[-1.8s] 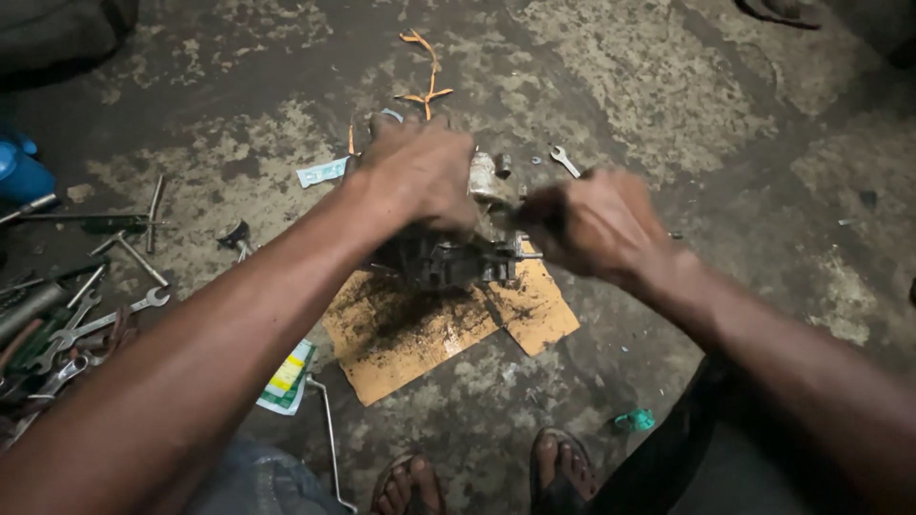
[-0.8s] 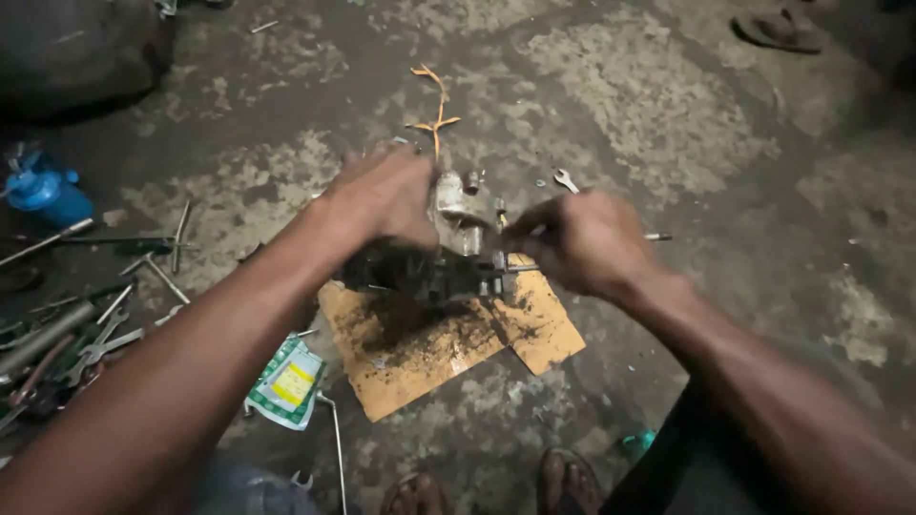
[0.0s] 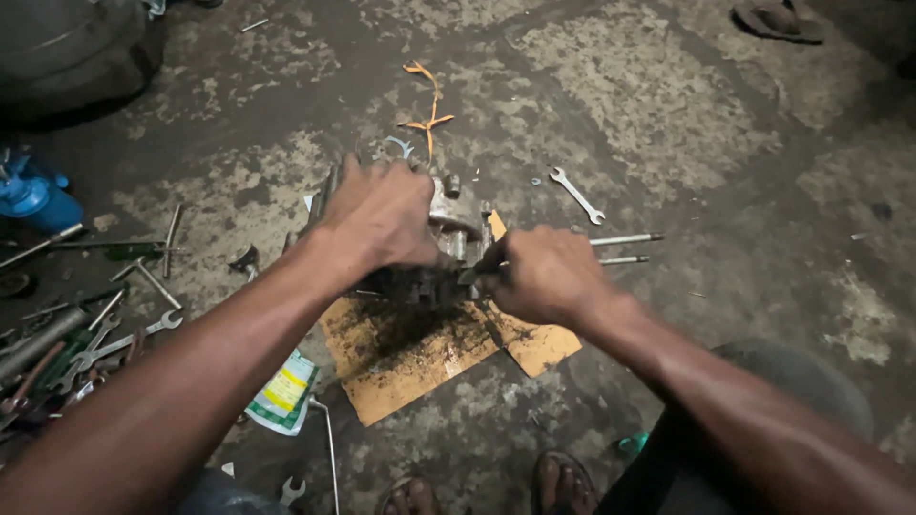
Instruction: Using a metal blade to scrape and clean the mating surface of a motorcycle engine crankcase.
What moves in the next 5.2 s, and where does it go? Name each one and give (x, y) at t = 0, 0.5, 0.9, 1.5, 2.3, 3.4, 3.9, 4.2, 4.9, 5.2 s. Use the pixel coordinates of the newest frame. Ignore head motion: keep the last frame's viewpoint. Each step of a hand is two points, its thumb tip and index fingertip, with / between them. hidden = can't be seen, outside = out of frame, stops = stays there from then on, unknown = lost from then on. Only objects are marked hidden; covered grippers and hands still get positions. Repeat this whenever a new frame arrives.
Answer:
flat metal scraper blade: (475, 272) (480, 249) (481, 249) (481, 257) (493, 235) hidden hidden hidden hidden hidden
left hand: (435, 258)/(403, 220) (436, 269)/(390, 228) (438, 261)/(401, 224) (442, 253)/(401, 220) (434, 264)/(405, 213) (435, 259)/(412, 200) (411, 231)/(394, 194) (430, 245)/(389, 202) (435, 255)/(411, 220) (438, 251)/(403, 210)
right hand: (489, 284)/(479, 270) (485, 253)/(497, 243) (489, 255)/(494, 242) (495, 259)/(494, 243) (494, 236)/(490, 226) (502, 249)/(506, 247) (503, 237)/(510, 235) (501, 239)/(516, 240) (518, 245)/(525, 245) (519, 241)/(524, 236)

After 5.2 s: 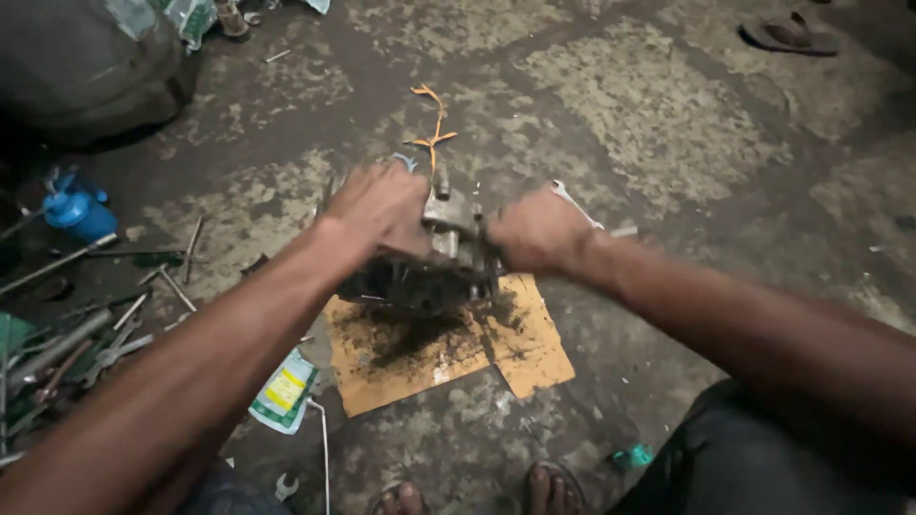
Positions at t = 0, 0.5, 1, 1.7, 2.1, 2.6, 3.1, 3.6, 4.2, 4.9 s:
metal engine crankcase with long studs: (425, 260) (419, 263) (414, 266) (411, 263) (403, 264) (406, 263) (409, 264) (412, 260) stops
left hand: (430, 253)/(398, 215) (435, 252)/(407, 215) (424, 251)/(395, 219) (425, 242)/(388, 218) (437, 248)/(397, 214) (426, 241)/(405, 215) (447, 259)/(399, 221) (417, 258)/(398, 245) (428, 243)/(415, 220) (426, 239)/(405, 222)
right hand: (510, 244)/(516, 240) (496, 243)/(511, 243) (495, 271)/(509, 264) (479, 261)/(503, 260) (468, 243)/(483, 253) (472, 254)/(473, 267) (473, 244)/(468, 273) (472, 245)/(487, 257) (516, 243)/(522, 246) (507, 247)/(513, 264)

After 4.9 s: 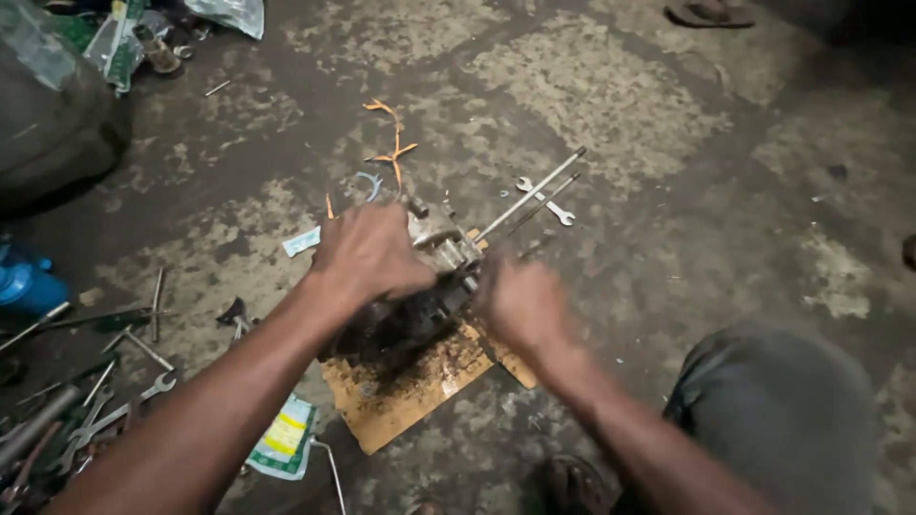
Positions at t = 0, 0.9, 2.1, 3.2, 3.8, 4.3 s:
metal engine crankcase with long studs: (406, 293) (397, 301) stops
left hand: (412, 271)/(388, 257) (403, 290)/(391, 244) (433, 277)/(388, 261) (407, 289)/(382, 270) stops
right hand: (491, 266)/(498, 280) (467, 243)/(472, 241) (438, 262)/(450, 256) (464, 247)/(483, 252) (448, 269)/(461, 264) (440, 269)/(454, 281)

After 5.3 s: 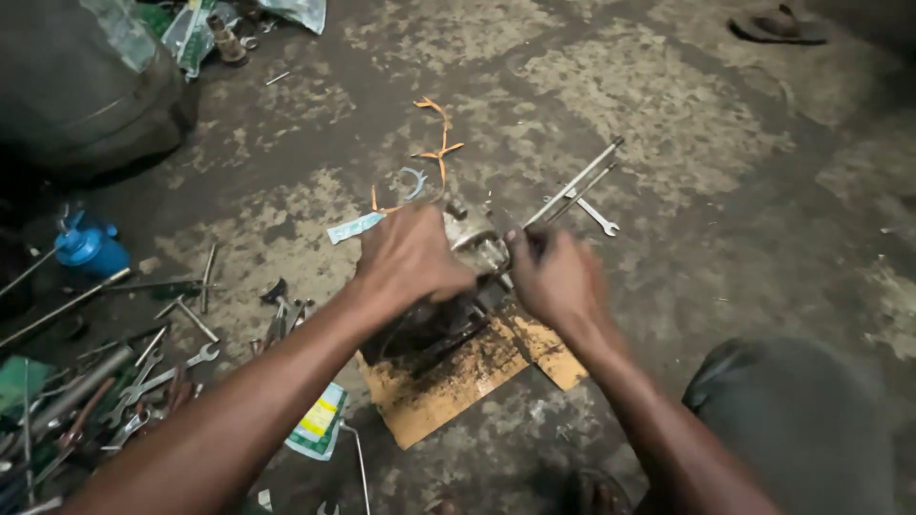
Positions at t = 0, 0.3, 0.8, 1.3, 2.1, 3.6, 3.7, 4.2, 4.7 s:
flat metal scraper blade: hidden hidden hidden hidden hidden (493, 240) (547, 206) (563, 155) (511, 153)
left hand: (445, 280)/(423, 266) (439, 281)/(426, 268) (447, 276)/(428, 272) (440, 278)/(428, 267) (441, 282)/(421, 268) (421, 273)/(399, 253) (412, 271)/(396, 257) (423, 280)/(400, 256) (400, 277)/(374, 277)
right hand: (510, 237)/(519, 239) (496, 269)/(503, 268) (491, 270)/(504, 267) (500, 282)/(501, 278) (495, 265)/(500, 262) (493, 243)/(493, 229) (501, 233)/(503, 220) (525, 182)/(522, 131) (556, 113)/(501, 155)

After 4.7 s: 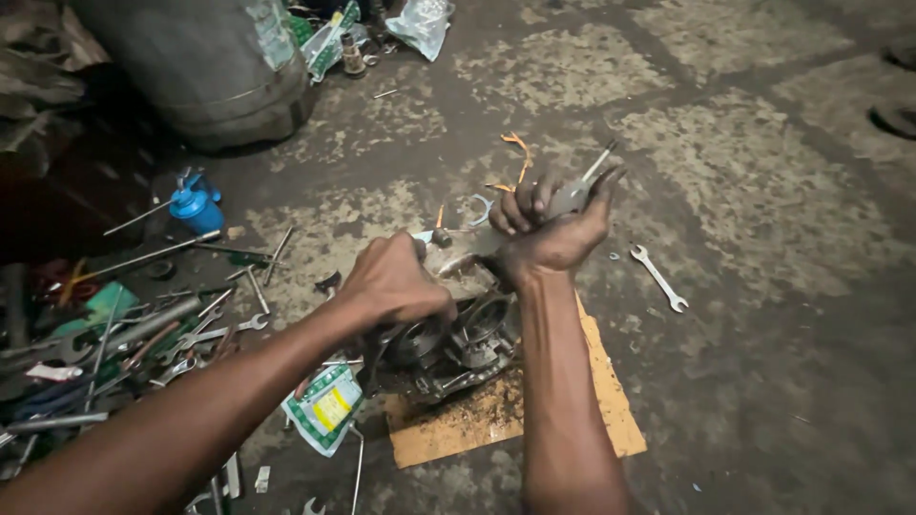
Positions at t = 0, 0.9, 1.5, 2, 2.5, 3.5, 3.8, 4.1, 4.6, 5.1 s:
metal engine crankcase with long studs: (455, 329) (453, 328) (450, 325) (448, 322) (446, 331) (466, 332) (466, 331) (464, 332) (459, 326) (382, 350)
flat metal scraper blade: (558, 205) (496, 247) (483, 252) (473, 257) (471, 264) (521, 268) (528, 268) (490, 273) hidden hidden
left hand: (427, 300)/(403, 293) (445, 302)/(412, 304) (423, 295)/(410, 289) (441, 296)/(418, 294) (457, 308)/(437, 287) (466, 320)/(444, 310) (472, 323)/(455, 305) (467, 328)/(457, 287) (425, 343)/(447, 263) (327, 384)/(320, 304)
right hand: (613, 173)/(547, 205) (589, 196)/(548, 233) (588, 179)/(539, 214) (578, 175)/(537, 214) (566, 164)/(534, 194) (640, 199)/(601, 200) (626, 201)/(584, 219) (593, 215)/(573, 215) (630, 192)/(596, 216) (420, 217)/(399, 262)

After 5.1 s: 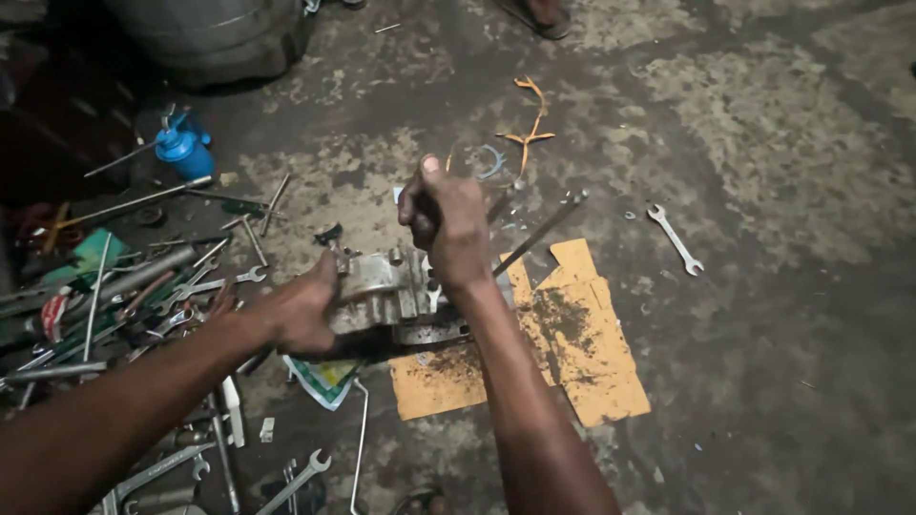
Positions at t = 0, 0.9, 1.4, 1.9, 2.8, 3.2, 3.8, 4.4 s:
metal engine crankcase with long studs: (389, 303) (426, 293) stops
flat metal scraper blade: hidden (500, 257) (482, 286) (485, 283) (492, 297) (492, 285) stops
left hand: (333, 336)/(324, 255) (423, 309)/(385, 237) (414, 315)/(387, 245) (406, 311)/(390, 244) (409, 305)/(392, 242) (418, 309)/(391, 240) (419, 314)/(388, 240) (406, 313)/(387, 238)
right hand: (436, 161)/(411, 212) (562, 194)/(534, 214) (523, 192)/(508, 209) (519, 185)/(506, 215) (541, 208)/(521, 232) (527, 192)/(513, 213) (520, 191)/(510, 220) (543, 212)/(522, 229)

